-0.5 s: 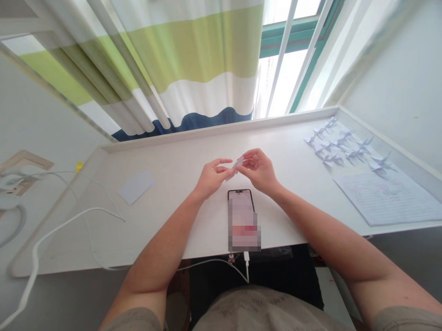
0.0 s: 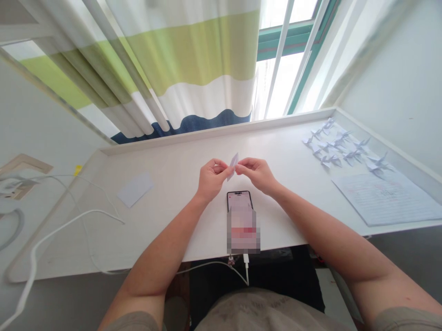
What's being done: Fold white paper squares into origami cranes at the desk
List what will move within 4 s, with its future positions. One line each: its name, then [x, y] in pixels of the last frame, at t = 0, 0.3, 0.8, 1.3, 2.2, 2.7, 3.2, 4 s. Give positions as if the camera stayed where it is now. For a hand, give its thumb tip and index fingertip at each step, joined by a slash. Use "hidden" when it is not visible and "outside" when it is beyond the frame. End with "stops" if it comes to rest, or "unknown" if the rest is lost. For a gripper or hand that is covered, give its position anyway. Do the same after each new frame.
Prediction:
left hand: [237, 168]/[226, 169] [240, 170]/[230, 171] [240, 170]/[234, 172] [240, 170]/[239, 176] [233, 168]/[231, 175] [240, 173]/[236, 180] [238, 170]/[237, 179] [235, 165]/[236, 172]
right hand: [234, 165]/[237, 169] [233, 167]/[237, 173] [234, 166]/[236, 174] [234, 164]/[236, 175] [230, 172]/[234, 180] [235, 163]/[240, 174] [237, 161]/[239, 172] [234, 167]/[234, 167]

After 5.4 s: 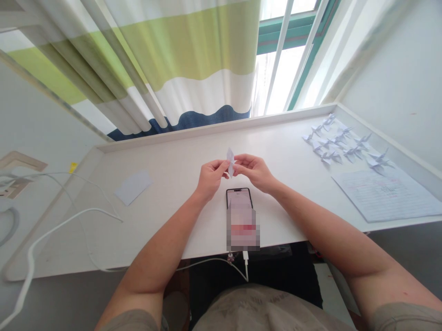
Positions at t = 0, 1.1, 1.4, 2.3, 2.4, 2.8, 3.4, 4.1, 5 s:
partly folded white paper crane: [230, 163] [234, 168] [235, 169] [236, 170] [236, 171] [235, 170] [234, 165] stops
left hand: [232, 159]/[232, 168] [240, 174]/[239, 171] [241, 176]/[240, 173] [242, 178]/[240, 175] [242, 179]/[240, 174] [242, 179]/[239, 173] [242, 173]/[237, 170] [239, 165]/[238, 171] [242, 167]/[240, 174]
right hand: [232, 166]/[231, 162] [233, 169]/[238, 170] [234, 171]/[239, 172] [233, 172]/[238, 173] [233, 172]/[238, 173] [232, 172]/[238, 172] [234, 165]/[238, 171] [232, 164]/[233, 170] [235, 162]/[237, 167]

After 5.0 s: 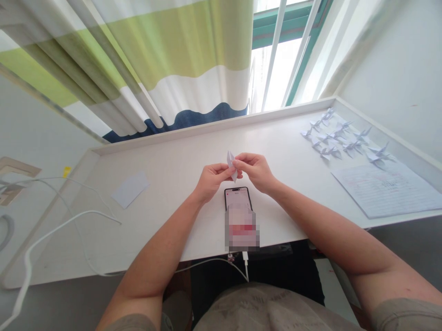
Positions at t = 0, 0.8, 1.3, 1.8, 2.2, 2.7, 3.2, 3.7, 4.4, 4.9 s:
left hand: [238, 167]/[238, 173] [239, 168]/[238, 173] [239, 166]/[237, 172] [240, 170]/[237, 173] [235, 163]/[238, 171] [233, 162]/[234, 171] [234, 165]/[236, 172] [238, 171]/[237, 172] [239, 174]/[235, 170] [240, 178]/[236, 171]

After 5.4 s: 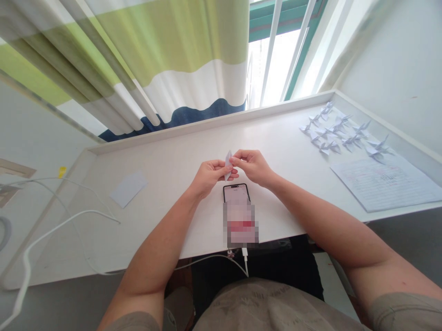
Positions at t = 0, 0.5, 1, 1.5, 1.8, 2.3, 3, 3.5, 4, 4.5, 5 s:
partly folded white paper crane: [229, 165] [225, 160] [228, 157] [229, 160] [230, 157] [228, 159] [229, 155] [229, 156] [229, 156] [227, 157] [227, 158]
left hand: [237, 166]/[232, 170] [230, 157]/[229, 164] [230, 158]/[229, 160] [231, 162]/[230, 162] [233, 164]/[230, 163] [229, 160]/[228, 160] [227, 160]/[230, 160] [228, 161]/[232, 161] [229, 160]/[231, 160] [229, 159]/[227, 159] [232, 160]/[227, 156]
right hand: [227, 159]/[231, 166] [225, 161]/[226, 162] [225, 162]/[229, 163] [227, 161]/[229, 163] [228, 160]/[228, 163] [226, 159]/[229, 160] [226, 158]/[227, 158] [227, 159]/[227, 159] [226, 159]/[231, 160] [225, 159]/[229, 160] [226, 159]/[234, 156]

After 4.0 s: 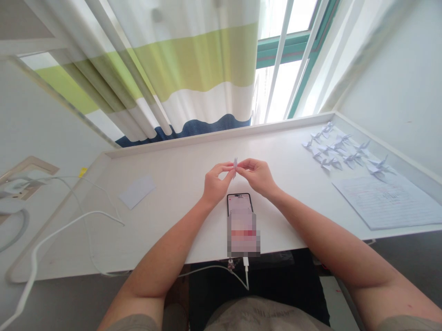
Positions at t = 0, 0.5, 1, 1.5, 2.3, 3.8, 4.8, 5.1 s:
left hand: [235, 170]/[236, 170] [235, 168]/[233, 168] [237, 170]/[232, 166] [235, 169]/[226, 169] [234, 167]/[227, 168] [236, 171]/[227, 165] [237, 169]/[231, 173] [237, 169]/[231, 171]
right hand: [232, 168]/[237, 169] [231, 169]/[234, 170] [232, 168]/[240, 166] [232, 170]/[234, 171] [232, 168]/[236, 171] [232, 170]/[237, 174] [236, 168]/[229, 159] [235, 171]/[228, 160]

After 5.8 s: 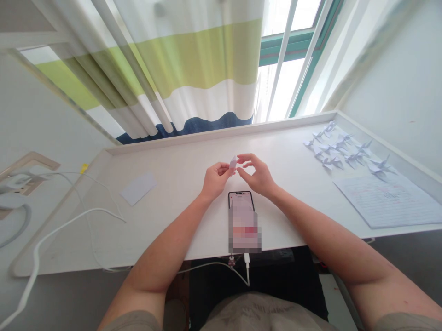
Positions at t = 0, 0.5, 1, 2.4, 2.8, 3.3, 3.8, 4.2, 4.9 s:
right hand: [238, 168]/[235, 160] [235, 171]/[231, 174] [239, 173]/[231, 175] [235, 167]/[232, 166] [234, 169]/[230, 165] [233, 170]/[229, 165] [235, 165]/[237, 159] [238, 164]/[238, 162] [237, 166]/[236, 165]

